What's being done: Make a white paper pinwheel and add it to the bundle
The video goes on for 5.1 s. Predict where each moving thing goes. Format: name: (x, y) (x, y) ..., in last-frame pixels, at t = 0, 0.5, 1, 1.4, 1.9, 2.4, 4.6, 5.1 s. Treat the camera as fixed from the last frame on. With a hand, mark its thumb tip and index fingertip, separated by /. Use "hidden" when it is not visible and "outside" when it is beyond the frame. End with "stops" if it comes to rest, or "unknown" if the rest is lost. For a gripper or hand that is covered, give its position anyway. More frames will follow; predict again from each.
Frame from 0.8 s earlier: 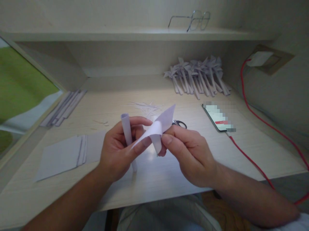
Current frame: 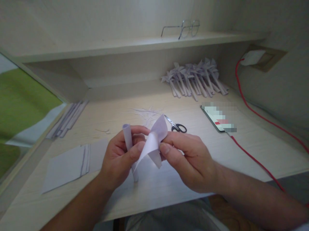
white paper pinwheel head: (154, 141) (154, 141) (157, 146) (155, 141) (159, 134) (161, 132) (162, 144) (162, 142)
rolled white paper stick: (130, 150) (131, 151) (128, 149) (123, 146) (134, 152) (144, 146) (148, 149) (145, 147)
left hand: (145, 148)/(146, 134) (146, 145)/(147, 135) (147, 142)/(146, 136) (147, 143)/(147, 139) (150, 147)/(154, 142) (141, 148)/(147, 154) (147, 151)/(150, 138) unknown
right hand: (162, 147)/(167, 163) (161, 146)/(167, 161) (158, 143)/(161, 159) (159, 142)/(157, 156) (157, 141)/(154, 142) (162, 140)/(160, 137) (166, 153)/(161, 151) (162, 152)/(161, 149)

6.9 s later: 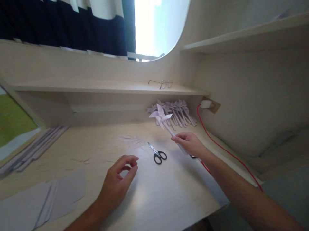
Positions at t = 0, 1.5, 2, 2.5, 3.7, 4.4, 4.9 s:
white paper pinwheel head: (161, 116) (176, 106) hidden hidden hidden hidden hidden
rolled white paper stick: (174, 137) (181, 116) hidden hidden hidden hidden hidden
left hand: (135, 165)/(137, 162) (140, 172)/(144, 166) (140, 173)/(144, 170) (137, 168)/(141, 167) (139, 168)/(142, 166) (173, 155)/(171, 148) (172, 158)/(170, 152)
right hand: (172, 138)/(175, 145) (180, 117)/(182, 115) (179, 135)/(180, 133) (177, 171)/(176, 164) (191, 154)/(195, 147) (192, 160)/(194, 150) (192, 157)/(194, 150)

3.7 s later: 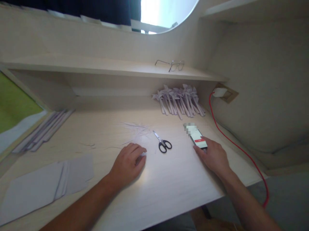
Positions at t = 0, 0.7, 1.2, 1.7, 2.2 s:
left hand: (144, 155)/(147, 154) (179, 145)/(177, 138) (177, 147)/(175, 141) stops

